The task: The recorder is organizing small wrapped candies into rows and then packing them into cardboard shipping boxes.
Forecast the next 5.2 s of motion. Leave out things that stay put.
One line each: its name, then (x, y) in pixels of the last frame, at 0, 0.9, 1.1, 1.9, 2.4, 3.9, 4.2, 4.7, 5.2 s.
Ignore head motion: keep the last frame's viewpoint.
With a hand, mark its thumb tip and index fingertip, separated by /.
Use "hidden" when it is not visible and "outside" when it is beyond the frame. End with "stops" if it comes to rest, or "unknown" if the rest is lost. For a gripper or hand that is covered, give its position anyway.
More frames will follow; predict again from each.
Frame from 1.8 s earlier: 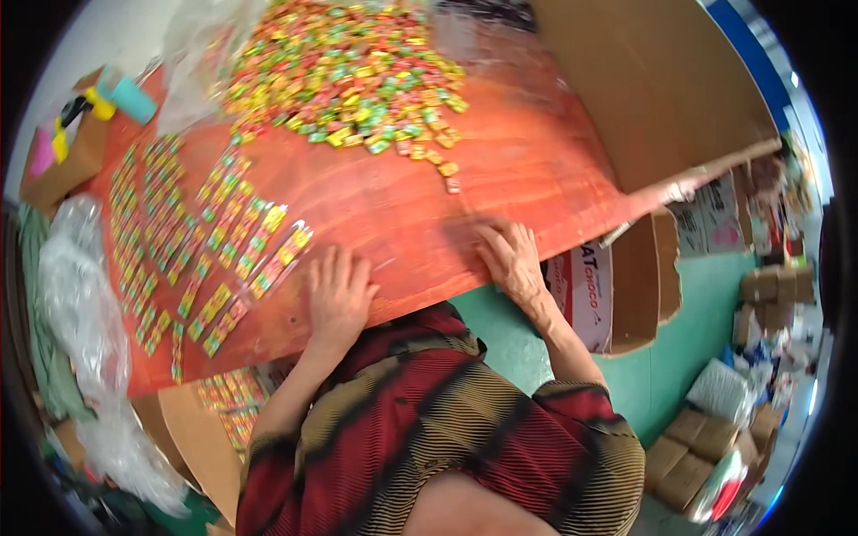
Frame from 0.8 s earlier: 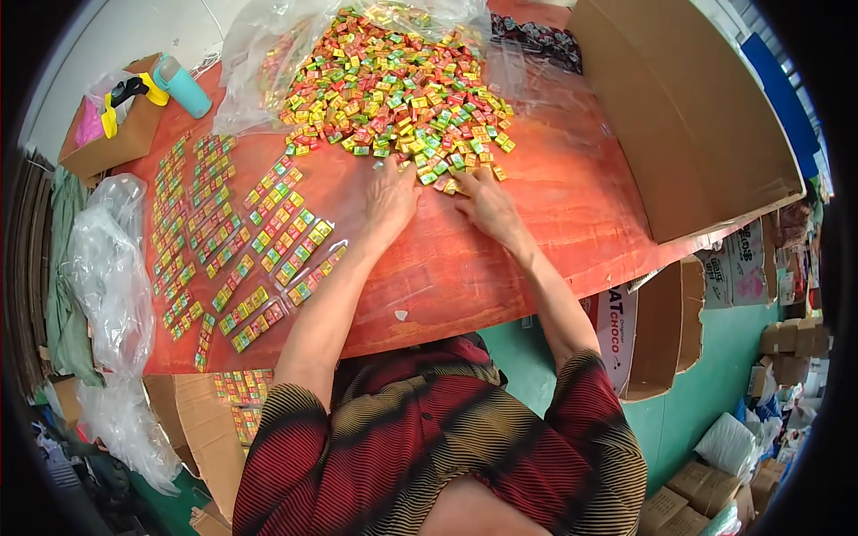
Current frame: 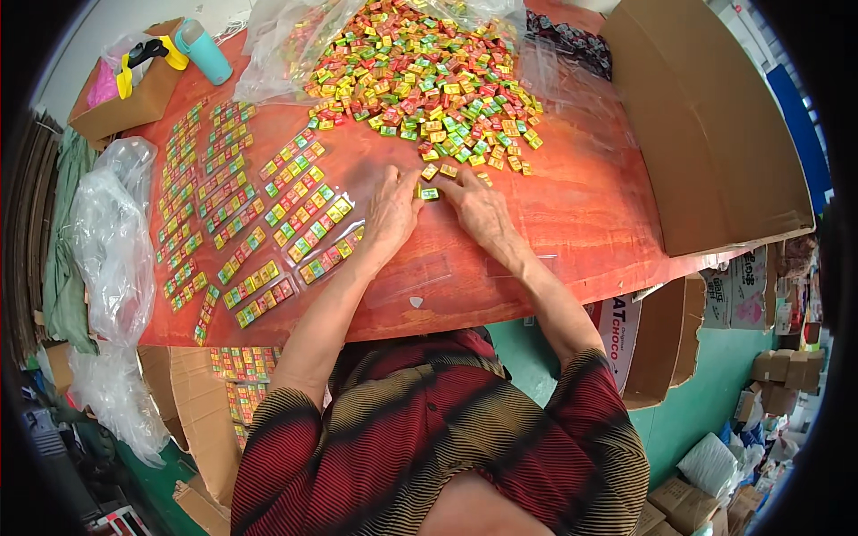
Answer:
green wrapped candy: (429, 194) (440, 206) (440, 206) (441, 210) (423, 208) (426, 213) hidden hidden hidden
red wrapped candy: hidden hidden hidden (456, 210) (432, 210) (440, 208) (441, 211) (439, 211) (433, 210)
left hand: (417, 203)/(419, 176) (427, 214)/(423, 203) (420, 217)/(421, 201) (445, 226)/(446, 206) (431, 224)/(425, 197) (431, 227)/(428, 200) (446, 226)/(444, 197) (443, 222)/(441, 201) (437, 222)/(432, 205)
right hand: (457, 197)/(443, 181) (470, 193)/(465, 183) (463, 213)/(458, 197) (442, 157)/(443, 152) (449, 218)/(446, 211) (450, 212)/(452, 195) (490, 207)/(493, 193) (466, 174)/(459, 165) (465, 208)/(455, 193)

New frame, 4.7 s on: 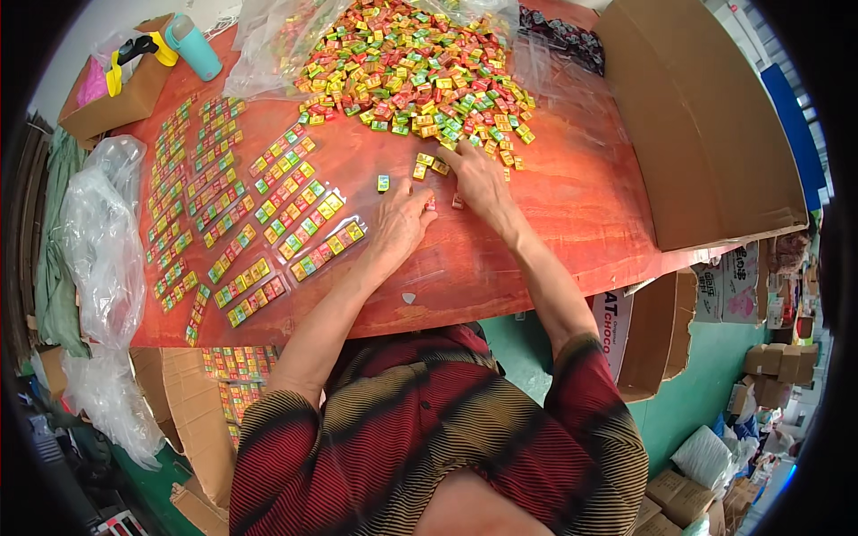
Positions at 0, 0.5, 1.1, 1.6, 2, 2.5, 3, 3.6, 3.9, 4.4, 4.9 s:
red wrapped candy: (430, 206) (424, 206) (429, 209) hidden hidden hidden hidden hidden hidden hidden (391, 277)
green wrapped candy: hidden hidden (441, 206) (445, 209) (446, 207) (446, 207) (447, 208) (446, 210) (449, 212) (414, 250) (402, 273)
red wrapped candy: (457, 202) (457, 202) (457, 202) (457, 202) (457, 202) (457, 202) (459, 209) (459, 210) (461, 212) (424, 248) (412, 269)
left hand: (434, 218)/(432, 197) (428, 217)/(424, 201) (435, 223)/(434, 195) (442, 223)/(444, 200) (441, 224)/(443, 200) (443, 223)/(444, 202) (442, 223)/(443, 201) (442, 223)/(444, 201) (442, 227)/(444, 205) (411, 267)/(409, 247) (399, 310)/(383, 276)
right hand: (458, 169)/(451, 160) (457, 204)/(447, 189) (459, 210)/(455, 191) (484, 213)/(483, 200) (496, 185)/(482, 173) (502, 215)/(498, 204) (469, 216)/(472, 197) (490, 227)/(490, 197) (472, 224)/(472, 199) (440, 256)/(432, 233) (426, 313)/(428, 263)

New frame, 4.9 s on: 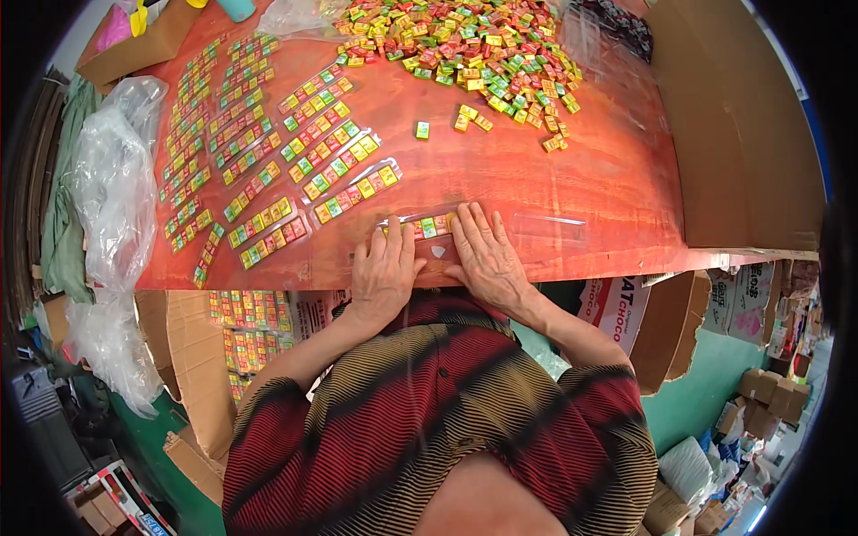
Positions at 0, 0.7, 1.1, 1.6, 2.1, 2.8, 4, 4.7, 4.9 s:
yellow wrapped candy: hidden hidden hidden (504, 134) (503, 136) (499, 143) (482, 144) (476, 152) hidden
left hand: (422, 265)/(409, 227) (426, 259)/(423, 218) (428, 136)/(429, 125) (440, 154)/(440, 143) (474, 162)/(478, 133) (483, 157)/(482, 129) (481, 156)/(483, 138) (486, 169)/(484, 141) (480, 166)/(481, 143)
right hand: (449, 272)/(457, 219) (468, 184)/(467, 162) (471, 145)/(471, 132) (493, 162)/(492, 152) (508, 152)/(506, 126) (517, 161)/(524, 151) (494, 137)/(497, 128) (509, 154)/(506, 134) (494, 160)/(492, 142)

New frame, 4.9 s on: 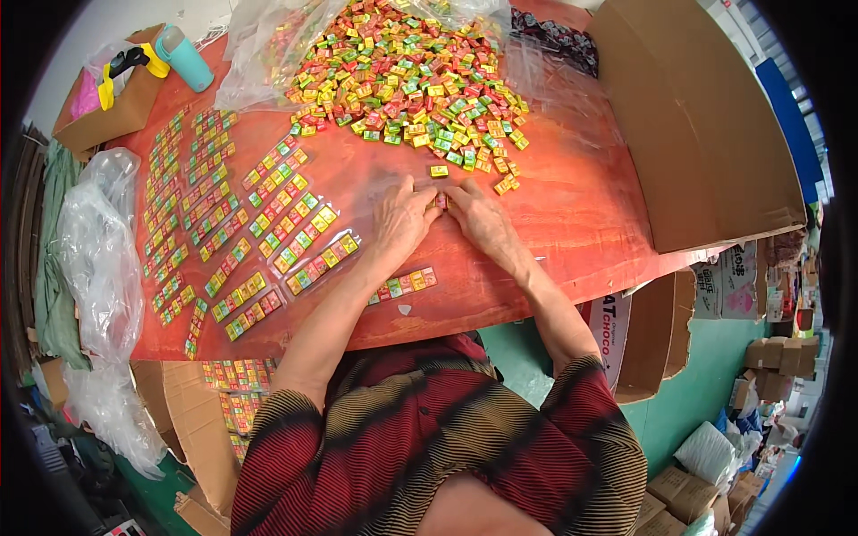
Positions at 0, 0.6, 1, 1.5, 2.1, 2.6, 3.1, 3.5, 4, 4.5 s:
red wrapped candy: (441, 201) (438, 200) (439, 201) (440, 201) (438, 203) (506, 258) (506, 270) hidden hidden hidden
yellow wrapped candy: hidden (451, 202) (451, 202) (451, 202) (449, 202) (516, 257) (516, 269) hidden hidden hidden
green wrapped candy: hidden hidden (462, 202) (462, 202) (458, 204) (525, 258) (525, 270) hidden hidden hidden
left hand: (442, 216)/(439, 194) (436, 213)/(435, 193) (435, 215)/(436, 194) (420, 218)/(422, 180) (429, 215)/(432, 193) (494, 268)/(490, 256) (492, 292)/(495, 263) (478, 291)/(483, 264) (479, 289)/(478, 250) (465, 267)/(469, 244)
right hand: (454, 208)/(450, 191) (470, 191)/(473, 181) (503, 190)/(502, 179) (475, 211)/(472, 185) (460, 217)/(455, 192) (525, 265)/(520, 243) (536, 284)/(532, 264) (509, 298)/(522, 268) (485, 290)/(507, 251) (488, 283)/(499, 257)

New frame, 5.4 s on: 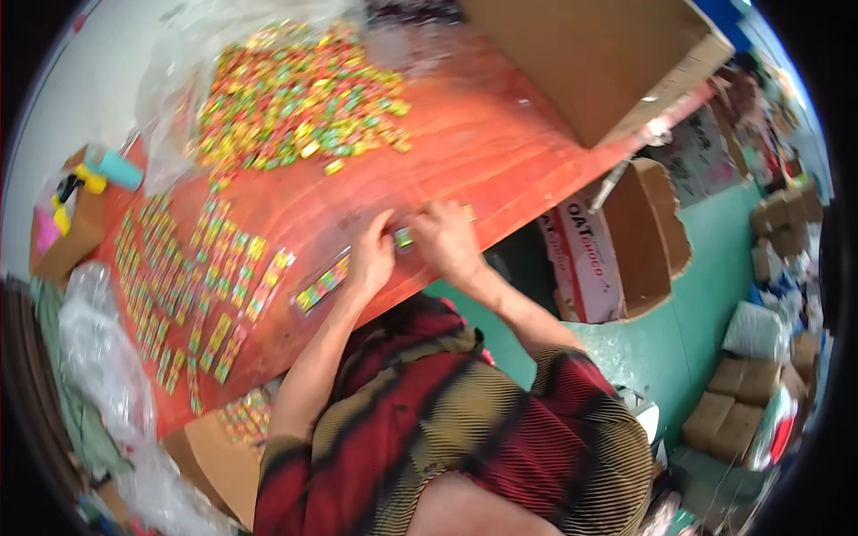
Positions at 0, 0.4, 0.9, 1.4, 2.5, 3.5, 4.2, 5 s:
clear plastic candy tray: (326, 283) (326, 283) (326, 283) (326, 283) (276, 282) (317, 272) (245, 276) (282, 267)
clear plastic candy tray: (426, 230) (424, 232) (443, 202) (330, 283) (272, 281) (311, 272) (243, 275) (278, 266)
clear tray filled with candies: (269, 284) (269, 284) (269, 284) (269, 284) (279, 284) (320, 275) (248, 277) (286, 270)
clear tray filled with candies: (248, 269) (248, 269) (248, 269) (248, 269) (248, 269) (248, 269) (248, 280) (286, 273)
left hand: (383, 237)/(389, 212) (376, 243)/(379, 217) (392, 241)/(388, 219) (300, 325)/(284, 318) (274, 306)/(254, 297) (318, 289)/(290, 285) (253, 289)/(231, 292) (281, 270)/(256, 266)
right hand: (417, 238)/(410, 228) (433, 220)/(436, 207) (463, 200)/(461, 201) (356, 255)/(354, 254) (301, 249)/(297, 237) (332, 237)/(333, 222) (259, 248)/(258, 229) (324, 274)/(286, 236)

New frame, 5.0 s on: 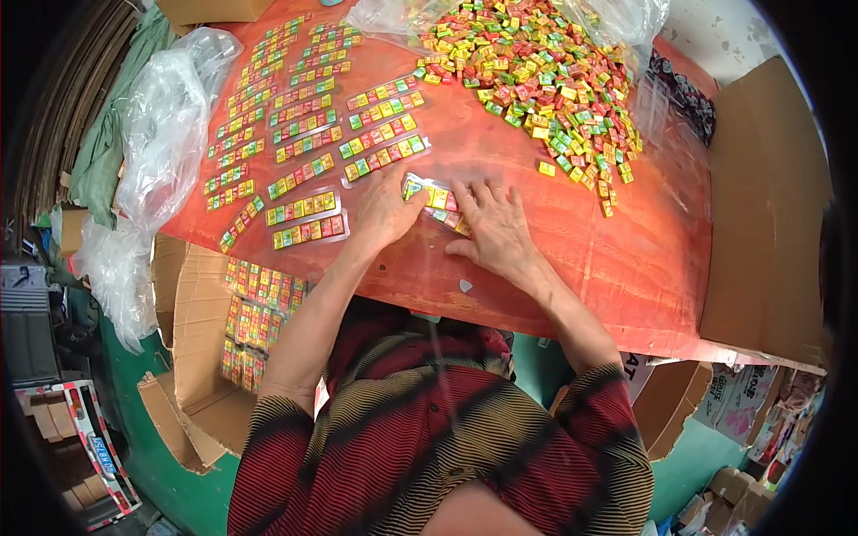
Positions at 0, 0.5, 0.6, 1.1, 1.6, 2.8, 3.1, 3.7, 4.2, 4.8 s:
clear plastic candy tray: (440, 202) (439, 205) (438, 204) (445, 212) (385, 157) (420, 174) (435, 174) (425, 200) (404, 225) (386, 333)
clear plastic candy tray: (440, 200) (439, 202) (438, 202) (445, 210) (385, 155) (420, 171) (435, 173) (425, 199) (404, 224) (386, 333)
clear tray filled with candies: (440, 208) (437, 209) (435, 208) (441, 214) (383, 159) (419, 176) (431, 176) (421, 203) (399, 230) (367, 340)
clear tray filled with candies: (440, 212) (436, 213) (435, 212) (440, 217) (382, 161) (419, 177) (429, 179) (419, 205) (397, 232) (365, 342)
clear tray filled with candies: (385, 157) (385, 157) (385, 157) (385, 157) (379, 150) (420, 182) (430, 181) (421, 206) (398, 233) (367, 342)
left hand: (424, 196)/(402, 169) (428, 200)/(399, 173) (431, 202)/(400, 173) (428, 210)/(399, 193) (370, 166)/(344, 161) (419, 168)/(393, 161) (421, 166)/(387, 153) (439, 172)/(438, 170) (413, 193)/(414, 184) (399, 321)/(394, 298)
right hand: (460, 236)/(463, 178) (463, 232)/(454, 181) (460, 235)/(453, 183) (468, 206)/(483, 179) (409, 147)/(421, 126) (442, 195)/(438, 144) (462, 176)/(471, 153) (417, 215)/(437, 187) (393, 249)/(426, 188) (384, 301)/(383, 269)

